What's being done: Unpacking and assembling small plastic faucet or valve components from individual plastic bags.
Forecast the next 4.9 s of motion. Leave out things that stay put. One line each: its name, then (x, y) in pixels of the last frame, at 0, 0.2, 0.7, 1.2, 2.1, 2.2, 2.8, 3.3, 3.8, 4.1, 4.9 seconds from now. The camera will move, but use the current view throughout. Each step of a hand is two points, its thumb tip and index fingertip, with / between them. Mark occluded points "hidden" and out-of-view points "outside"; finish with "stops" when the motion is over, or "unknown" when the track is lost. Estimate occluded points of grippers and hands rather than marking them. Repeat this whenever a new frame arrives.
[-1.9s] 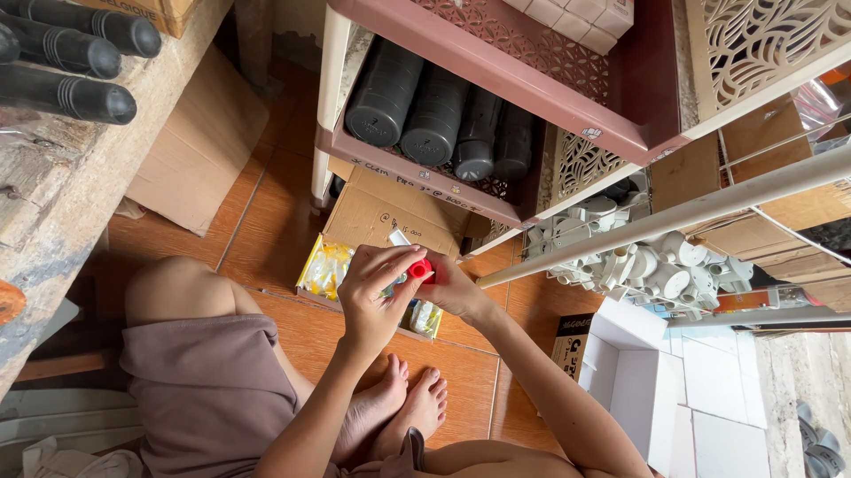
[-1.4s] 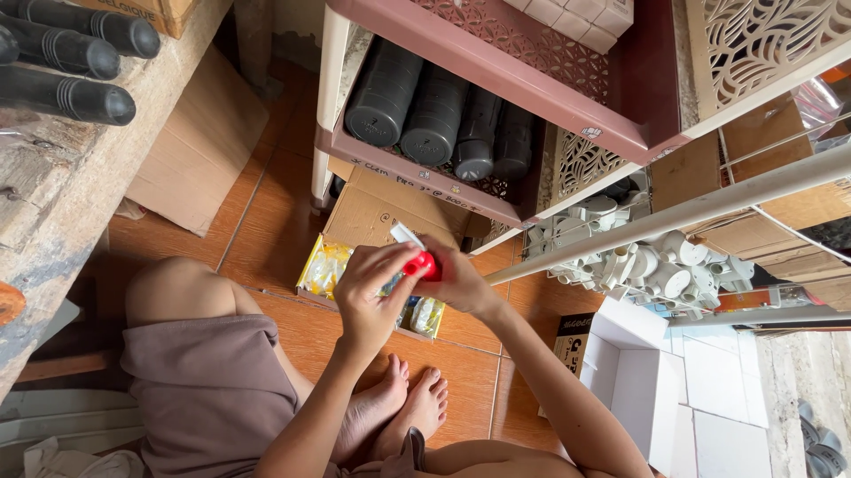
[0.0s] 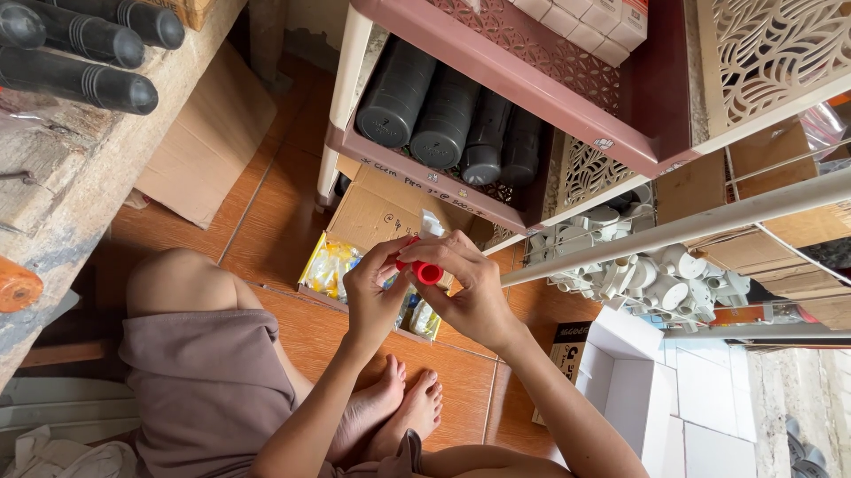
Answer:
red plastic faucet with white handle: (422, 267) (422, 267) (423, 265) (406, 262) (402, 261) (395, 268) (381, 296) (388, 290) (391, 284) (375, 281) (370, 275)
left hand: (420, 263)/(416, 237) (422, 263)/(416, 238) (421, 264)/(416, 240) (411, 259)/(403, 233) (409, 264)/(427, 283) (401, 254)/(420, 279) (385, 266)/(408, 297) (395, 261)/(410, 294) (389, 261)/(403, 297) (363, 255)/(389, 283) (348, 234)/(378, 266)
right hand: (408, 273)/(403, 259) (408, 273)/(403, 256) (409, 271)/(403, 255) (412, 281)/(395, 273) (415, 260)/(415, 253) (409, 262)/(407, 255) (395, 304)/(406, 285) (398, 317)/(406, 274) (398, 314)/(412, 272) (375, 306)/(403, 278) (383, 298)/(410, 265)

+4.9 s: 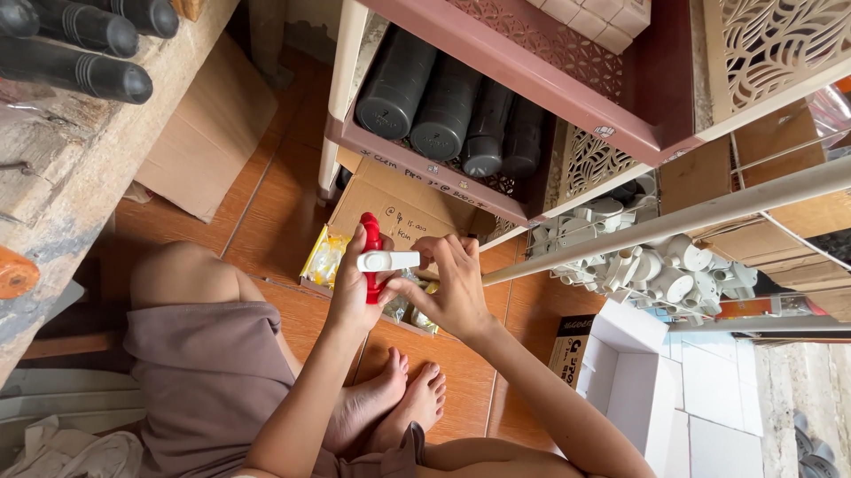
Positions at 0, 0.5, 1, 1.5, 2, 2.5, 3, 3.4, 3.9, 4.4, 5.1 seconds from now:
red plastic faucet with white handle: (374, 259) (377, 259) (386, 246) (389, 255) (398, 268) (394, 249) (420, 240) (396, 256) (402, 271) (398, 261) (396, 255)
left hand: (352, 218)/(382, 251) (358, 227)/(389, 251) (382, 247)/(400, 258) (373, 244)/(402, 270) (389, 234)/(417, 263) (414, 254)/(417, 243) (386, 244)/(396, 210) (386, 232)/(402, 262) (401, 237)/(409, 287) (387, 236)/(411, 267) (380, 233)/(405, 261)
right hand: (387, 282)/(414, 250) (403, 267)/(409, 252) (394, 251)/(399, 277) (395, 265)/(398, 274) (393, 280)/(420, 274) (433, 246)/(431, 269) (433, 247)/(435, 261) (402, 292)/(420, 282) (413, 286)/(424, 277) (421, 288)/(431, 268) (406, 273)/(423, 258)

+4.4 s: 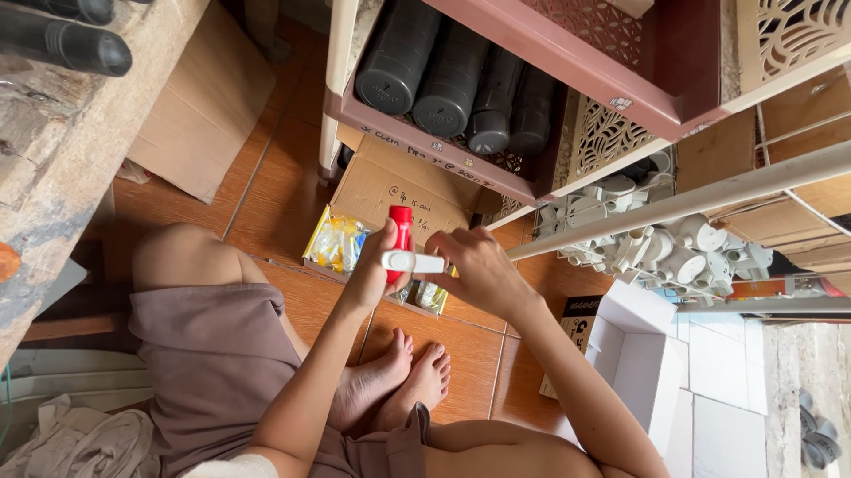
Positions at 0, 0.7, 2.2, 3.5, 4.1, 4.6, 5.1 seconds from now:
red plastic faucet with white handle: (400, 247) (397, 241) (399, 215) (442, 235) (435, 224) (456, 216) (473, 210)
left hand: (388, 222)/(413, 253) (380, 218)/(407, 246) (388, 220)/(397, 213) (434, 253)/(430, 222) (430, 244)/(430, 216) (452, 230)/(447, 200) (472, 236)/(469, 216)
right hand: (424, 274)/(434, 254) (408, 259)/(426, 243) (431, 235)/(434, 215) (457, 216)/(447, 199) (459, 207)/(449, 196) (488, 193)/(475, 171) (505, 184)/(488, 161)

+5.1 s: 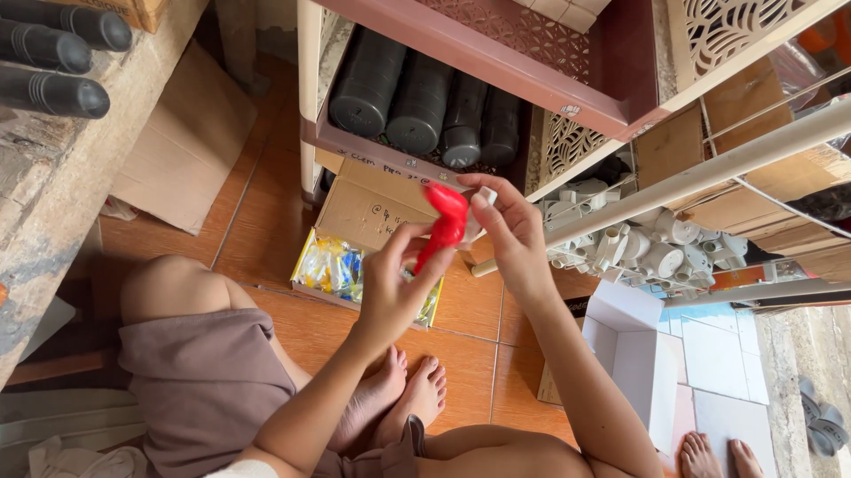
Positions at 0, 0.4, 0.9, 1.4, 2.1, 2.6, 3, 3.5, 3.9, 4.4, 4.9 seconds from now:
red plastic faucet with white handle: (448, 224) (442, 239) (439, 223) (434, 268) (426, 242) (414, 253) (414, 277) (412, 300) (406, 279) (410, 300) (417, 283)
clear plastic bag: hidden hidden (388, 278) (388, 278) (397, 276) (390, 291) (379, 310) (387, 318) (391, 306) (398, 299) (406, 285)
left hand: (449, 249)/(446, 231) (430, 227)/(443, 252) (397, 219)/(413, 251) (378, 254)/(382, 242) (393, 252)/(396, 259) (398, 261)/(400, 260) (402, 274)/(401, 273) (412, 280)/(414, 277) (412, 293)/(405, 262) (420, 290)/(414, 253) (410, 291)/(406, 277)
right hand: (476, 197)/(459, 177) (473, 208)/(459, 183) (441, 226)/(449, 212) (430, 263)/(438, 258) (420, 245)/(423, 236) (410, 249)/(412, 246) (410, 270)/(406, 269) (414, 301)/(413, 295) (409, 274)/(405, 272) (425, 285)/(416, 282) (417, 273)/(402, 248)

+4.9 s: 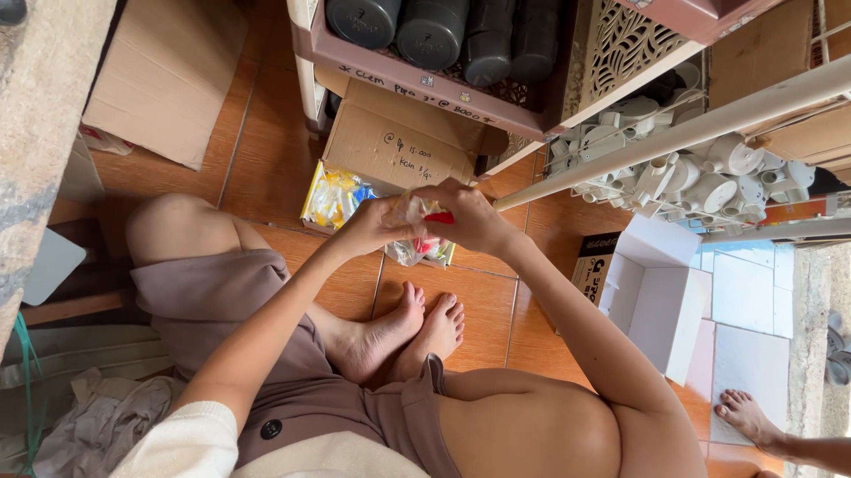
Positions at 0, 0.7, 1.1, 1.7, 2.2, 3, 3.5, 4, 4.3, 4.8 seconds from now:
red plastic faucet with white handle: (428, 230) (412, 232) (403, 236) (408, 225) (420, 207) (423, 209) (419, 219) (414, 201) (426, 196) (441, 201)
clear plastic bag: (416, 232) (406, 228) (404, 231) (411, 216) (417, 191) (436, 191) (421, 207) (429, 186) (438, 182) (442, 187)
left hand: (421, 238)/(417, 223) (405, 211)/(403, 213) (394, 201)/(389, 204) (405, 202)/(404, 205) (416, 221)/(415, 204) (398, 211)/(402, 215) (388, 203)/(405, 212) (378, 187)/(403, 184) (388, 175)/(396, 160) (388, 179)/(391, 156)
right hand: (428, 219)/(411, 192) (427, 240)/(433, 223) (455, 218)/(455, 209) (421, 219)/(431, 207) (436, 190)/(441, 181) (481, 154)/(499, 132) (439, 225)/(442, 209) (451, 202)/(458, 180) (457, 202)/(464, 196) (469, 199)/(469, 193)

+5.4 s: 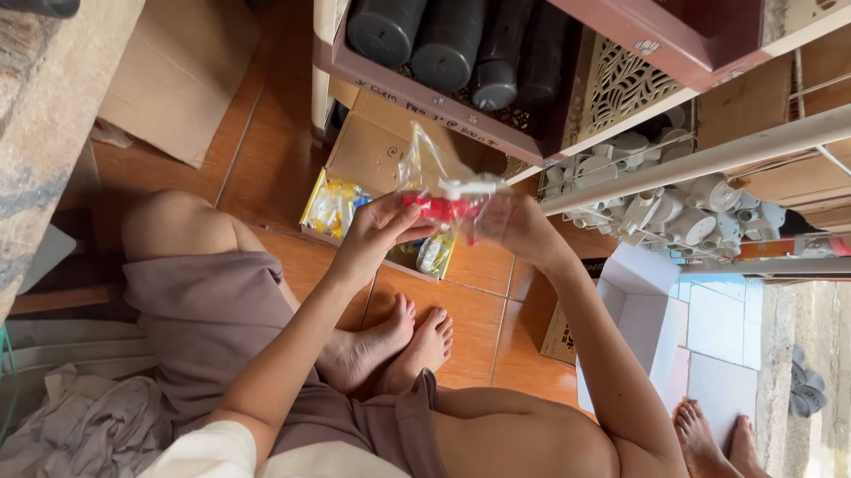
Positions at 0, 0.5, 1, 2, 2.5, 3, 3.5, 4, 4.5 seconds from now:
red plastic faucet with white handle: (445, 207) (453, 188) (442, 185) (404, 207) (421, 216) (418, 224) (418, 223) (428, 234) (434, 246)
clear plastic bag: (448, 191) (449, 195) (430, 187) (413, 219) (432, 225) (425, 233) (437, 232) (446, 239) (448, 254)
left hand: (415, 206)/(428, 202) (424, 225)/(432, 210) (448, 240)/(439, 235) (458, 260)/(452, 270) (431, 279)/(438, 255) (403, 213)/(404, 203) (401, 215)/(396, 204) (411, 224)/(412, 206) (412, 202)/(426, 207)
right hand: (465, 227)/(469, 215) (471, 213)/(474, 205) (466, 218)/(465, 209) (430, 235)/(418, 229) (460, 233)/(452, 226) (480, 248)/(469, 232) (469, 232)/(466, 231) (474, 228)/(471, 219) (489, 236)/(476, 239)

